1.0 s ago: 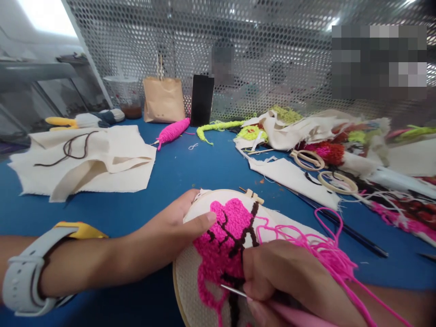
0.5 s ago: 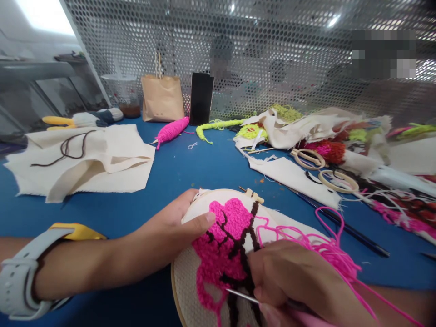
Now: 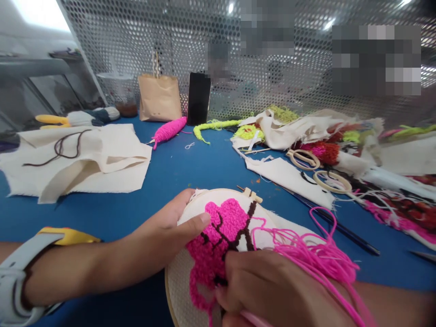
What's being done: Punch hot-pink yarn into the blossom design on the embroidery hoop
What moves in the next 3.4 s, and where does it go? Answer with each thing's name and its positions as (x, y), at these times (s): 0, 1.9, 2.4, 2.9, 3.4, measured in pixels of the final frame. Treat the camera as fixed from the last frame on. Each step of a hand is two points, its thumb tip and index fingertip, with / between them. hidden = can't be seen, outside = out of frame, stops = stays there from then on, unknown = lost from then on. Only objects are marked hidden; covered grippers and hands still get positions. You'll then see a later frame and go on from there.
wooden embroidery hoop with blossom fabric: (217, 256) (215, 256) (216, 259) (224, 313) (223, 294)
loose hot-pink yarn: hidden hidden (335, 267) (399, 309) outside
left hand: (215, 209)/(207, 194) (213, 207)/(200, 189) (209, 193)/(211, 195) outside/(203, 241) (225, 212)/(213, 215)

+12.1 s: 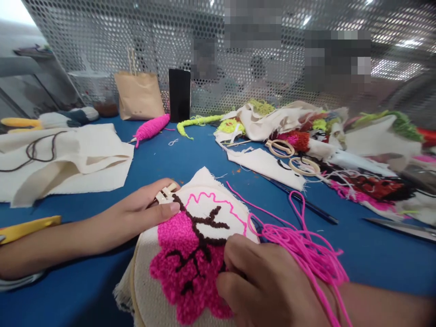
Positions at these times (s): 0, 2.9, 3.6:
right hand: (228, 282)/(238, 307) (236, 324)/outside (222, 300)/(242, 318)

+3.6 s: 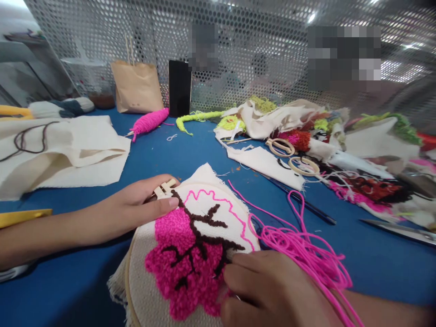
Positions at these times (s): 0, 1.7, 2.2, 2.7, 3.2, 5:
loose hot-pink yarn: (308, 252) hidden hidden hidden (313, 259) hidden

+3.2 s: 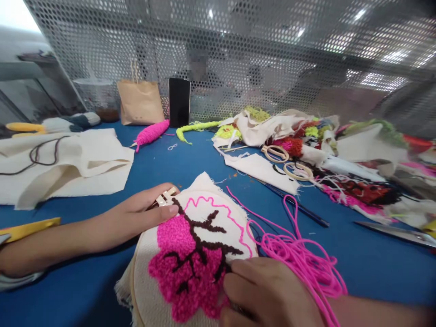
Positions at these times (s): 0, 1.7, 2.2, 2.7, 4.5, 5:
left hand: (181, 204)/(183, 208) (183, 209)/(178, 213) (181, 208)/(183, 211) (183, 208)/(180, 213) (183, 209)/(183, 198) (179, 201)/(179, 191)

